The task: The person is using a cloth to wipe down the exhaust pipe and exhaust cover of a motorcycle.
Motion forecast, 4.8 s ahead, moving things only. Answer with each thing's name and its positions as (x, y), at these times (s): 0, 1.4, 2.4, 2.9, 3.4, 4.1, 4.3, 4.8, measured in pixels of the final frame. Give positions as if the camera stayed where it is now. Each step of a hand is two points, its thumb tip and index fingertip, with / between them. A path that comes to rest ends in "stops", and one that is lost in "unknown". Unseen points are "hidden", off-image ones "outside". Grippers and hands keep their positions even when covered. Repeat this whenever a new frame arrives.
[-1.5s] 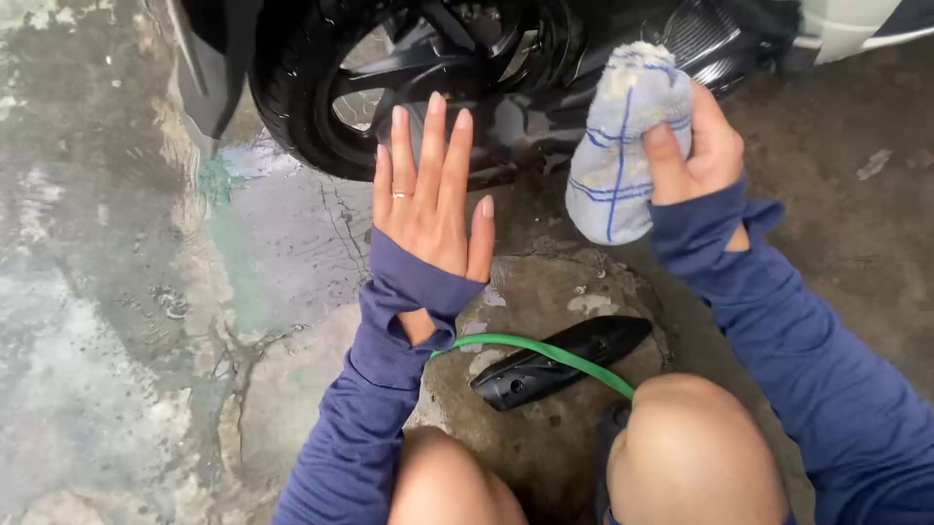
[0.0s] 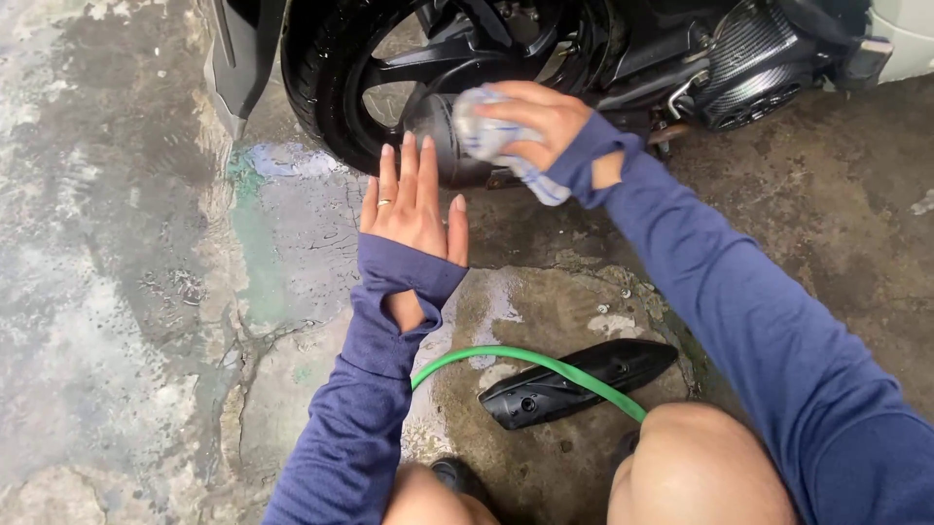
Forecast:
white cloth with blue stripes: (493, 134) (509, 117) (417, 124) (423, 140) (417, 127) (428, 137) (422, 105) (479, 114)
left hand: (462, 201)/(428, 140) (456, 201)/(424, 139) (425, 197)/(388, 137) (419, 201)/(382, 143) (419, 199)/(381, 140) (415, 198)/(379, 138) (420, 203)/(385, 143) (422, 203)/(387, 142)
right hand: (506, 147)/(487, 110) (502, 110)/(505, 81) (429, 138)/(414, 114) (434, 165)/(413, 141) (432, 153)/(413, 122) (435, 167)/(417, 139) (424, 111)/(423, 74) (477, 99)/(484, 67)

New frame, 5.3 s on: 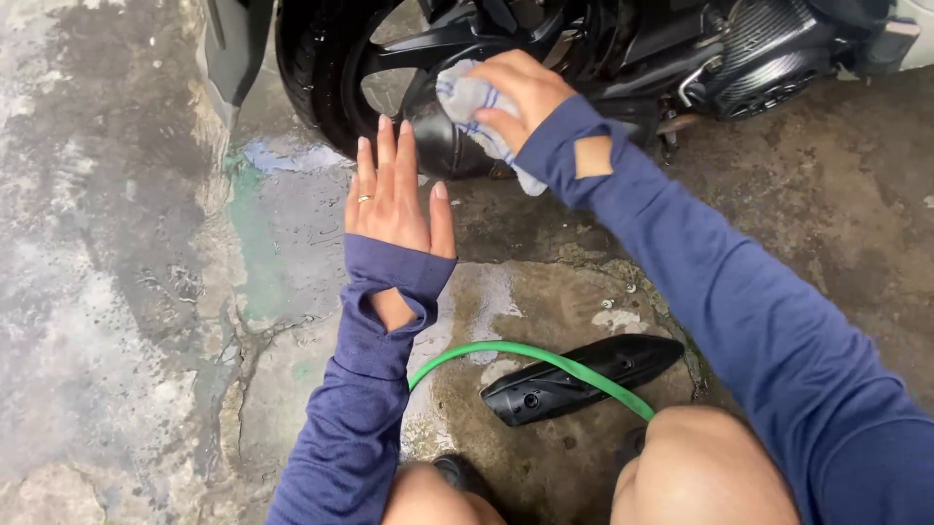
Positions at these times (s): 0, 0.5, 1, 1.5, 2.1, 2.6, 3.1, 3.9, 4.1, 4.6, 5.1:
white cloth with blue stripes: (476, 114) (508, 118) (556, 134) (586, 140) (623, 150) (718, 107) (644, 142) (644, 145) (607, 137) (597, 84) (597, 102)
left hand: (437, 192)/(404, 128) (462, 189)/(436, 124) (475, 187)/(451, 122) (470, 190)/(444, 124) (472, 190)/(447, 123) (473, 185)/(447, 118) (476, 187)/(450, 119) (491, 192)/(468, 123) (499, 192)/(477, 125) (498, 197)/(475, 133) (506, 207)/(482, 142)
right hand: (488, 110)/(478, 74) (527, 126)/(512, 93) (568, 138)/(551, 117) (614, 148)/(593, 117) (650, 146)/(641, 115) (765, 79)/(794, 22) (651, 145)/(640, 114) (650, 147)/(633, 121) (623, 145)/(609, 117) (620, 108)/(617, 68) (621, 119)/(614, 91)

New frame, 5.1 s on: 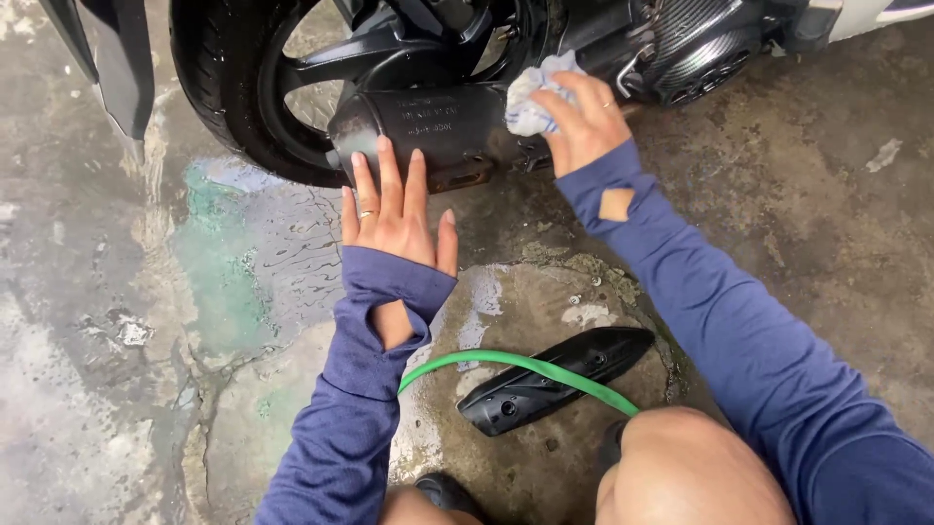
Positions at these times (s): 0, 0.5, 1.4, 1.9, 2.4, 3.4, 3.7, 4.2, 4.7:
white cloth with blue stripes: (534, 99) (578, 80) (494, 148) (477, 136) (391, 133) (477, 198) (426, 166) (468, 183) (545, 226)
left hand: (448, 218)/(414, 152) (441, 219)/(407, 154) (438, 230)/(408, 152) (432, 230)/(402, 152) (371, 222)/(334, 121) (372, 232)/(348, 135) (391, 234)/(370, 135) stops
right hand: (560, 114)/(549, 87) (592, 105)/(579, 69) (511, 122)/(507, 82) (480, 121)/(460, 86) (429, 146)/(385, 116) (489, 200)/(470, 164) (440, 198)/(425, 160) (469, 209)/(443, 200) (551, 218)/(550, 195)

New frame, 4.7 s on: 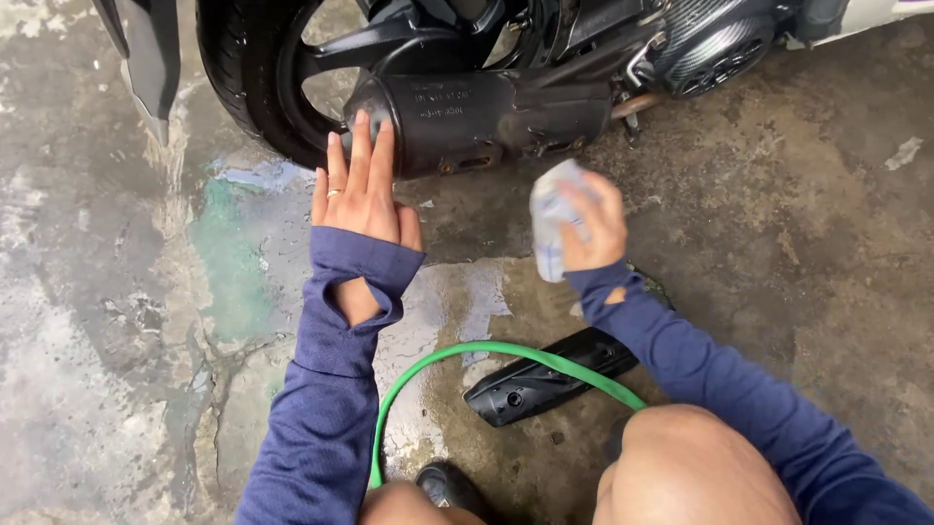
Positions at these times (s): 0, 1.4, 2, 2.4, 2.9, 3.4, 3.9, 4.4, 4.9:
white cloth with blue stripes: (555, 216) (466, 208) (486, 245) (529, 102) (503, 100) (601, 46) outside outside outside
left hand: (397, 214)/(386, 121) (415, 216)/(404, 120) (421, 218)/(408, 120) (425, 218)/(405, 127) (426, 221)/(399, 130) (432, 219)/(402, 131) (435, 222)/(405, 134) (444, 215)/(409, 129) (444, 216)/(414, 129)
right hand: (560, 208)/(560, 185) (517, 178)/(513, 185) (512, 202)/(516, 192) (538, 95)/(537, 55) (521, 115)/(490, 81) (614, 60)/(606, 21) outside outside outside

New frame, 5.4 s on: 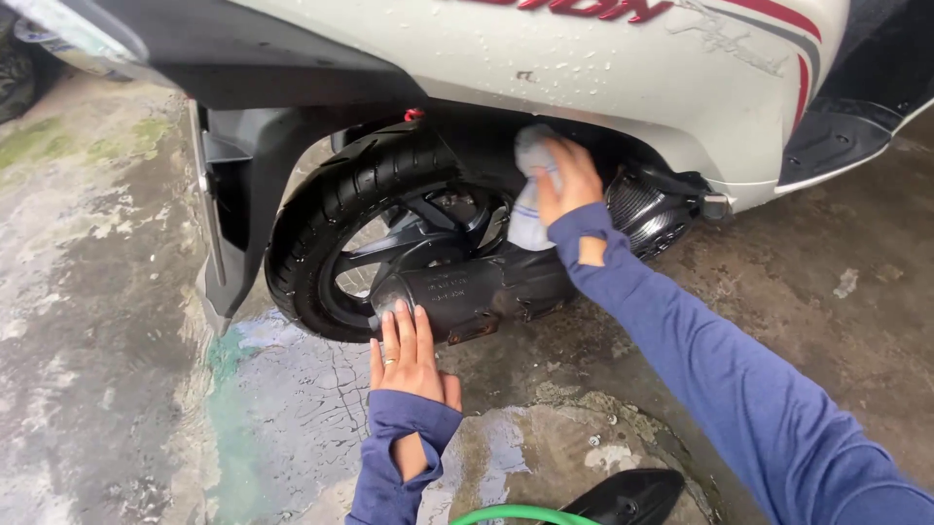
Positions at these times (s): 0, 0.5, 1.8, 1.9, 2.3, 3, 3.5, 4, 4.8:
white cloth with blue stripes: (531, 187) (518, 180) (524, 170) (508, 164) (530, 160) (510, 161) (505, 175) (512, 196) (518, 272)
right hand: (546, 171)/(544, 140) (533, 165)/(531, 132) (533, 140)/(536, 111) (507, 129)/(508, 98) (532, 106)/(542, 103) (521, 133)/(523, 97) (525, 168)/(517, 134) (536, 212)/(513, 178) (537, 288)/(510, 267)

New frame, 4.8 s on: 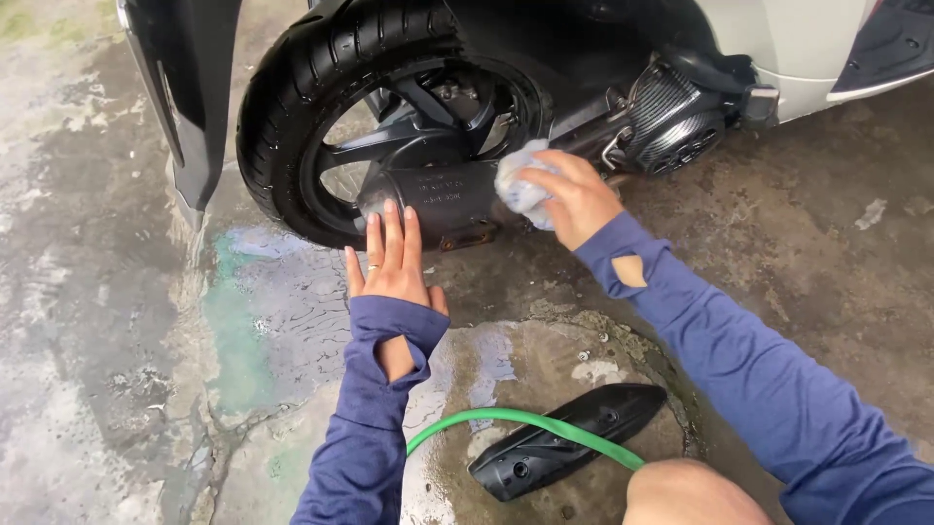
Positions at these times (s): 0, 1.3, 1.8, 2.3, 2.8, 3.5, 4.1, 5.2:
white cloth with blue stripes: (522, 181) (527, 170) (558, 166) (497, 186) (664, 196) (720, 326) (684, 373) (662, 368)
black exhaust cover: (566, 440) (566, 440) (566, 440) (566, 440) (566, 440) (588, 434) (567, 445) (563, 457)
left hand: (431, 299)/(408, 211) (430, 303)/(405, 214) (432, 301)/(404, 212) (433, 299)/(407, 210) (527, 355)/(540, 326) (554, 475)/(548, 415) (528, 506)/(519, 441) outside/(496, 454)
right hand: (542, 199)/(514, 174) (555, 182)/(530, 160) (563, 184)/(545, 154) (511, 202)/(487, 178) (691, 182)/(720, 139) (757, 318)/(768, 278) (705, 367)/(715, 335) (684, 360)/(693, 329)

